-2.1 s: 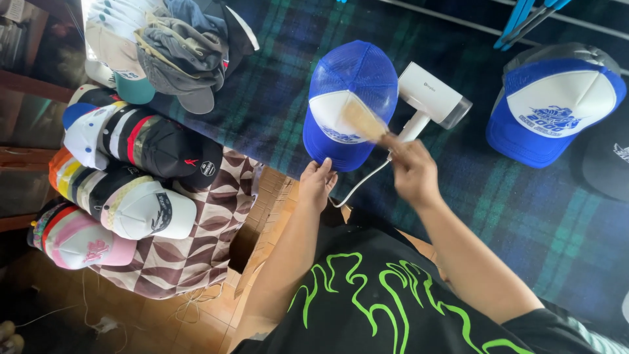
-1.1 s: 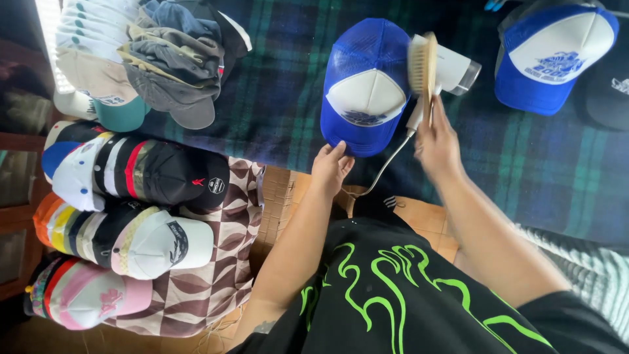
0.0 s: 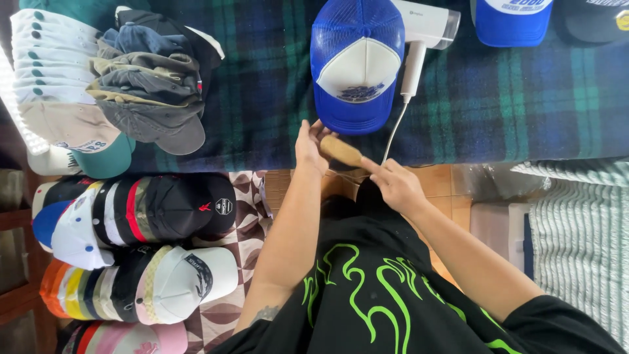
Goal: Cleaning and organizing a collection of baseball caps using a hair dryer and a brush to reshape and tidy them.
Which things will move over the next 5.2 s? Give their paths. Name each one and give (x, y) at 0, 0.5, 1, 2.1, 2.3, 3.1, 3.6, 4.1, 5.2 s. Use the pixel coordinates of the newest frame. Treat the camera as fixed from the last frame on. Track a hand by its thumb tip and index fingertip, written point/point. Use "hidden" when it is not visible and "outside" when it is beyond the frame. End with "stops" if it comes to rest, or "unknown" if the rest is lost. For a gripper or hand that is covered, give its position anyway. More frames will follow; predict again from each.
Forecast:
blue and white mesh trucker cap: (357, 65) (352, 52) (352, 52) (351, 57) (348, 59) (356, 53) (365, 51) (364, 47) (373, 23)
wooden bristle brush: (350, 155) (324, 128) (353, 128) (343, 68) outside outside (394, 129) (426, 87) (465, 63)
white handheld steamer / hair dryer: (423, 29) (423, 29) (423, 29) (423, 29) (423, 29) (423, 29) (423, 29) (423, 29) (412, 12)
left hand: (302, 120)/(322, 117) (292, 130)/(316, 124) (291, 128)/(316, 126) (326, 110)/(327, 116) (322, 114)/(327, 117) (327, 112)/(329, 117) (330, 111)/(333, 117) (328, 110)/(333, 114) (366, 40)/(345, 22)
right hand: (370, 171)/(370, 169) (342, 138)/(335, 134) (387, 139)/(375, 134) (387, 73)/(381, 64) (404, 42)/(394, 18) (435, 19)/(429, 13) (422, 138)/(418, 117) (447, 108)/(445, 86) (400, 48)/(406, 43)

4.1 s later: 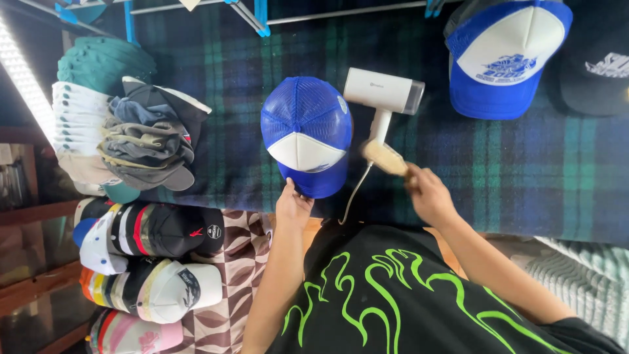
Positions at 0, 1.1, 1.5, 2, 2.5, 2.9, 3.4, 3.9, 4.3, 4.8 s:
blue and white mesh trucker cap: (307, 136) (265, 158) (249, 159) (249, 151) (252, 154) (276, 161) (297, 158) stops
wooden bristle brush: (390, 161) (445, 134) stops
white handheld steamer / hair dryer: (384, 96) (372, 91) (364, 103) (345, 111) (319, 111) (318, 104) (301, 117) (292, 117) (279, 114) (278, 114)
left hand: (286, 178)/(294, 180) (285, 150)/(259, 137) (274, 150)/(249, 136) (275, 146)/(245, 126) (269, 147)/(248, 128) (275, 146)/(264, 129) (280, 149)/(271, 132) (280, 150)/(265, 137) (289, 152)/(264, 147) (289, 154)/(264, 151)
right hand: (407, 189)/(404, 168) (368, 118)/(377, 110) (379, 148)/(382, 118) (373, 156)/(371, 122) (352, 153)/(349, 119) (359, 139)/(347, 99) (351, 140)/(323, 102) (344, 117)/(312, 88) (327, 99)/(290, 79) (327, 81)/(288, 68)

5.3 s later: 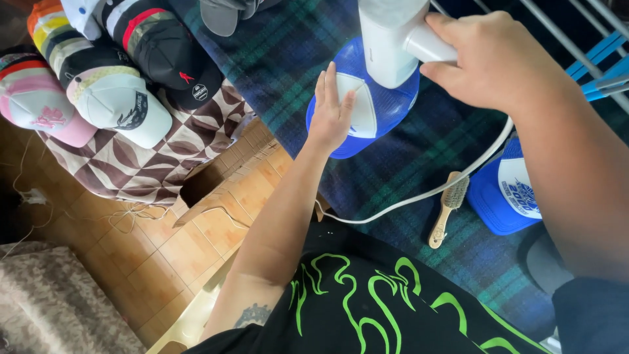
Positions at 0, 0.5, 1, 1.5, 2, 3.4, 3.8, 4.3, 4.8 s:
blue and white mesh trucker cap: (364, 100) (364, 105) (368, 99) (369, 86) (368, 83) (369, 76) stops
white handheld steamer / hair dryer: (395, 37) (372, 35) (327, 23) (410, 70) (473, 106) (384, 166) (384, 163) (373, 166) (328, 160)
left hand: (351, 88)/(332, 64) (351, 88)/(333, 63) (354, 92)/(327, 74) (357, 90)/(328, 66) (352, 87)/(324, 60) (306, 91)/(311, 94) (308, 80)/(311, 79) stops
right hand: (434, 63)/(433, 9) (407, 53)/(405, 2) (366, 33)/outside unknown

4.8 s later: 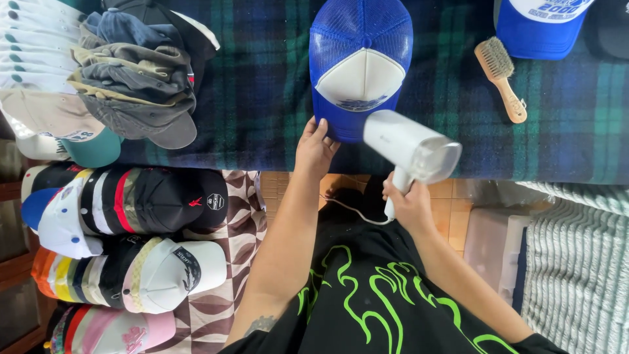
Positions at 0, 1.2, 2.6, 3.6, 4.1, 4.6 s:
blue and white mesh trucker cap: (360, 65) (364, 55) (352, 55) (358, 58) (348, 82) (341, 67)
white handheld steamer / hair dryer: (409, 149) (304, 131) (418, 128) (259, 76) (242, 66) outside
left hand: (321, 118)/(321, 112) (314, 129)/(324, 124) (328, 121)/(326, 123) (331, 121)/(331, 119) (324, 133)/(326, 128) (316, 135)/(315, 131)
right hand: (386, 181)/(392, 181) (298, 172)/(316, 152) (407, 167)/(412, 164) (313, 78)/(310, 47) (257, 52)/(256, 38) outside

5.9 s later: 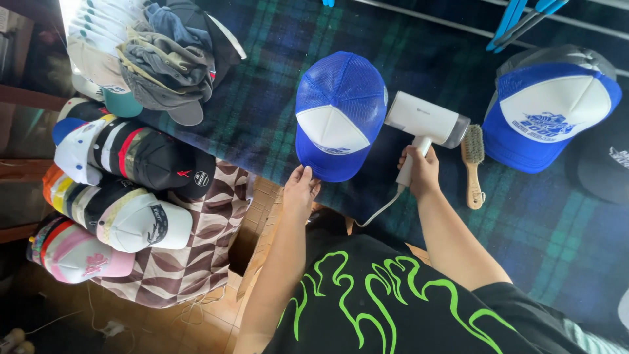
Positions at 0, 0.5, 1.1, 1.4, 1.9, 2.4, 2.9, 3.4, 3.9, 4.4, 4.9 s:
blue and white mesh trucker cap: (340, 116) (340, 116) (338, 116) (334, 103) (287, 59) (319, 68) (253, 78) (238, 68) (255, 44) (236, 57) (253, 66)
white handheld steamer / hair dryer: (426, 124) (422, 135) (422, 135) (422, 135) (422, 135) (422, 135) (422, 121) (467, 108) (328, 150) (358, 117) (365, 85)
left hand: (307, 167)/(307, 164) (289, 160)/(292, 155) (292, 142)/(296, 126) (282, 129)/(284, 107) (309, 145)/(310, 136) (334, 136)/(323, 134) (274, 124)/(266, 129) (260, 118)/(257, 117) (283, 129)/(282, 112) (271, 147)/(252, 162) (275, 159)/(273, 164)
right hand: (409, 147)/(414, 148) (415, 182)/(424, 173) (349, 171)/(358, 161) (350, 169)/(362, 154) (265, 173)/(271, 157) (414, 138)/(438, 101) (398, 155)/(420, 150) (408, 162)/(438, 129) (310, 198)/(326, 186) (323, 174)/(346, 166) (329, 155)/(351, 127)

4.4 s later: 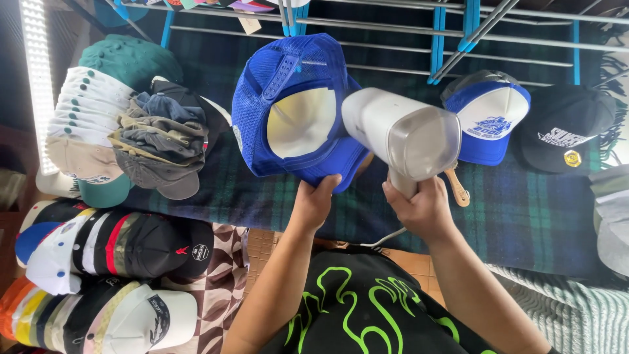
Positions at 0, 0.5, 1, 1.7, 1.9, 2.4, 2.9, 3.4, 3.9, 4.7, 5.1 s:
blue and white mesh trucker cap: (298, 112) (309, 117) (293, 102) (349, 104) (348, 110) (382, 98) (355, 99) (325, 93) (322, 93) (311, 106) (293, 136)
white handheld steamer / hair dryer: (401, 136) (410, 109) (388, 160) (399, 163) (403, 156) (407, 147) (411, 153) (412, 157) (420, 136) (443, 119) (406, 138)
left hand: (340, 174)/(330, 189) (345, 183)/(345, 188) (329, 165)/(331, 155) (323, 156)/(349, 153) (352, 173)/(369, 169) (364, 196)/(370, 181) (366, 188)/(368, 176) (354, 177)/(357, 164) (345, 179)/(346, 161) (331, 176)/(329, 161) (314, 194)/(308, 181)
right hand: (383, 186)/(397, 176) (393, 166)/(403, 141) (377, 209)/(387, 195) (392, 225)/(388, 206) (399, 219)/(395, 202) (399, 212)/(397, 185) (402, 212)/(403, 192) (394, 206)/(414, 184) (398, 193)/(411, 181) (439, 149)/(433, 139) (406, 157)/(401, 157)

